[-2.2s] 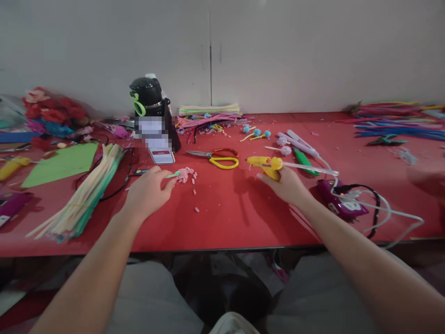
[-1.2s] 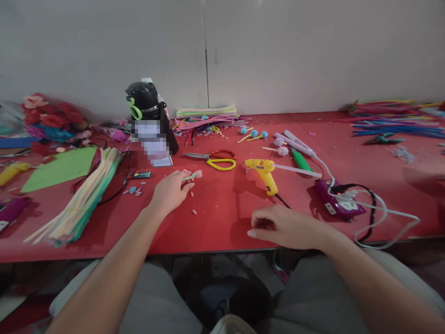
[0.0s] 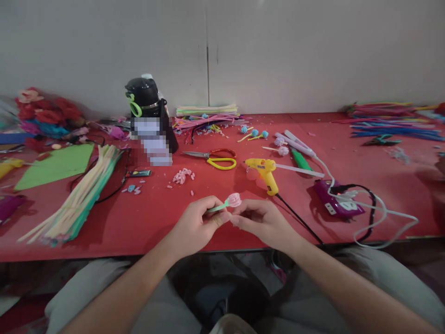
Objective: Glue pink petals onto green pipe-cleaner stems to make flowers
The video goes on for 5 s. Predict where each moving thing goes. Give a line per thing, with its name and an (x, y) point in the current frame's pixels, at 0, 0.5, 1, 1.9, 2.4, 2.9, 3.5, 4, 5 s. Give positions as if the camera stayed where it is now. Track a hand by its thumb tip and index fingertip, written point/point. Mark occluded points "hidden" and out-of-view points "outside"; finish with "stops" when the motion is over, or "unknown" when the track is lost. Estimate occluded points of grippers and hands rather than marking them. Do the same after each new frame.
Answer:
yellow hot glue gun: (264, 169) (264, 169) (264, 169) (264, 169) (264, 169) (264, 169) (264, 169) (264, 169) (250, 189)
pink flower on green stem: (231, 201) (227, 201) (229, 204) (229, 206) (231, 209) (230, 210) (228, 213) (227, 213) (207, 197)
small pink petal: hidden (243, 196) (235, 204) hidden hidden hidden hidden hidden hidden
left hand: (229, 213)/(219, 223) (213, 204)/(215, 207) (217, 208)/(215, 214) (216, 208)/(216, 215) (218, 211)/(219, 216) (220, 212)/(219, 219) (220, 213)/(214, 227) (217, 212)/(211, 225) (194, 198)/(199, 202)
right hand: (229, 218)/(232, 222) (247, 199)/(249, 204) (235, 203)/(238, 213) (236, 205)/(240, 204) (231, 212)/(233, 209) (231, 213)/(234, 209) (230, 210)/(230, 212) (234, 205)/(233, 210) (241, 199)/(240, 199)

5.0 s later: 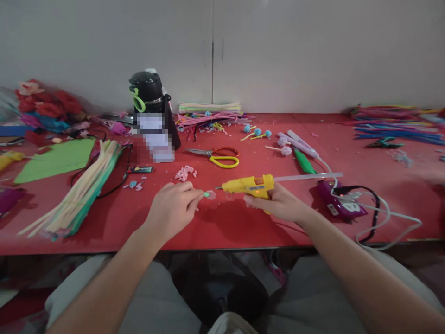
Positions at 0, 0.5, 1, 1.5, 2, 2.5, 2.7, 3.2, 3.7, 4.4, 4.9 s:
yellow hot glue gun: (254, 187) (249, 192) (248, 193) (255, 180) (267, 161) stops
pink flower on green stem: (209, 195) (210, 195) (209, 195) (199, 185) (171, 177) (163, 174) (165, 173) (175, 169) (197, 172) stops
left hand: (196, 196)/(201, 199) (197, 196)/(202, 200) (197, 195)/(201, 199) (188, 187)/(190, 190) (161, 178)/(163, 181) (157, 178)/(158, 180) (157, 178)/(160, 180) (172, 174)/(171, 179) (193, 181)/(190, 181) (195, 182)/(195, 187) (195, 182)/(194, 190)
right hand: (245, 197)/(243, 197) (239, 203)/(233, 201) (240, 203)/(228, 196) (247, 187)/(246, 185) (261, 173)/(280, 177) (188, 189)/(192, 188) (180, 183)/(184, 183) (196, 178)/(194, 179) (192, 183)/(198, 186) (195, 184)/(200, 186) (197, 183)/(197, 188)

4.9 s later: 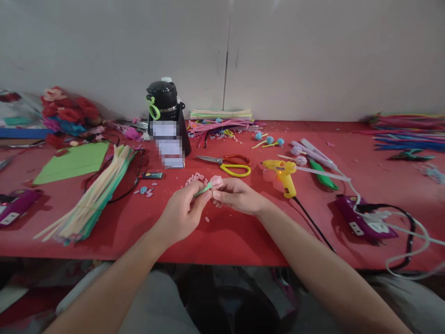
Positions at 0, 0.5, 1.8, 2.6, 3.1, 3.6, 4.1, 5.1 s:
yellow hot glue gun: (284, 171) (284, 171) (284, 171) (284, 171) (284, 171) (284, 171) (284, 171) (275, 183)
pink flower on green stem: (213, 184) (204, 181) (208, 185) (208, 187) (209, 189) (209, 189) (208, 187) (217, 192)
small pink petal: hidden (220, 178) (211, 184) hidden hidden hidden hidden hidden
left hand: (209, 192)/(208, 200) (195, 187)/(196, 189) (200, 190)/(202, 195) (200, 191)/(202, 196) (200, 192)/(201, 197) (200, 192)/(203, 195) (200, 191)/(201, 193) (207, 193)/(212, 194)
right hand: (213, 194)/(211, 198) (221, 179)/(225, 185) (212, 182)/(218, 189) (210, 187)/(211, 186) (209, 189)/(211, 188) (209, 189)/(213, 188) (211, 187)/(215, 183) (265, 191)/(263, 192)

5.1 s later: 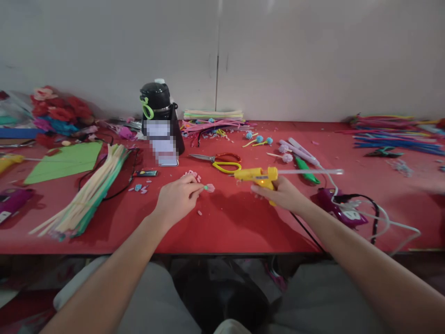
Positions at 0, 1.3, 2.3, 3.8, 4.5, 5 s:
yellow hot glue gun: (260, 177) (248, 193) (274, 170) stops
pink flower on green stem: (209, 187) (212, 191) (180, 169) (183, 174) (233, 204) (234, 202)
left hand: (199, 189)/(204, 190) (204, 191)/(207, 194) (175, 173)/(174, 173) (177, 178)/(178, 179) (234, 209)/(231, 213) (230, 206)/(228, 210)
right hand: (252, 186)/(252, 187) (237, 200)/(230, 194) (270, 196)/(289, 203) (194, 182)/(193, 184) (236, 206)/(237, 214) (235, 207)/(233, 212)

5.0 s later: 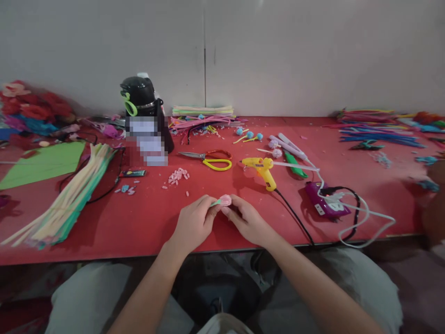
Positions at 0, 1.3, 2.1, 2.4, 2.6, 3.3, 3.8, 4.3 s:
right hand: (223, 206)/(222, 211) (230, 200)/(230, 205) (224, 204)/(225, 207) (226, 203)/(230, 203) (224, 206)/(226, 201) (223, 207)/(224, 206) (222, 207)/(225, 207) (227, 209)/(221, 201)

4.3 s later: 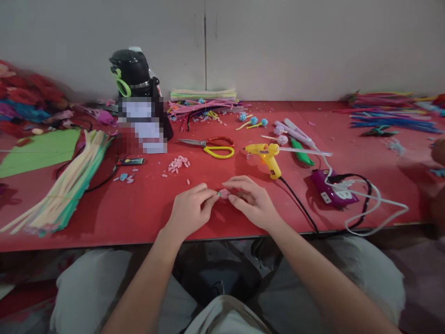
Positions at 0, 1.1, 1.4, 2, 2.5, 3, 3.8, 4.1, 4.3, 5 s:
pink flower on green stem: (222, 194) (222, 197) (222, 197) (218, 190) (207, 177) (175, 166) (212, 196) (225, 199) stops
left hand: (216, 195)/(215, 201) (215, 197)/(214, 206) (215, 198)/(214, 206) (212, 191)/(211, 199) (203, 182)/(205, 188) (177, 171)/(187, 173) (211, 197)/(215, 202) (218, 198)/(223, 203) stops
right hand: (229, 197)/(223, 188) (229, 200)/(220, 196) (228, 199)/(222, 194) (244, 179)/(249, 200) (232, 191)/(240, 205) (228, 207)/(232, 214) (226, 218)/(220, 214) (225, 209)/(225, 192) (225, 205)/(225, 196) (225, 200)/(223, 195)

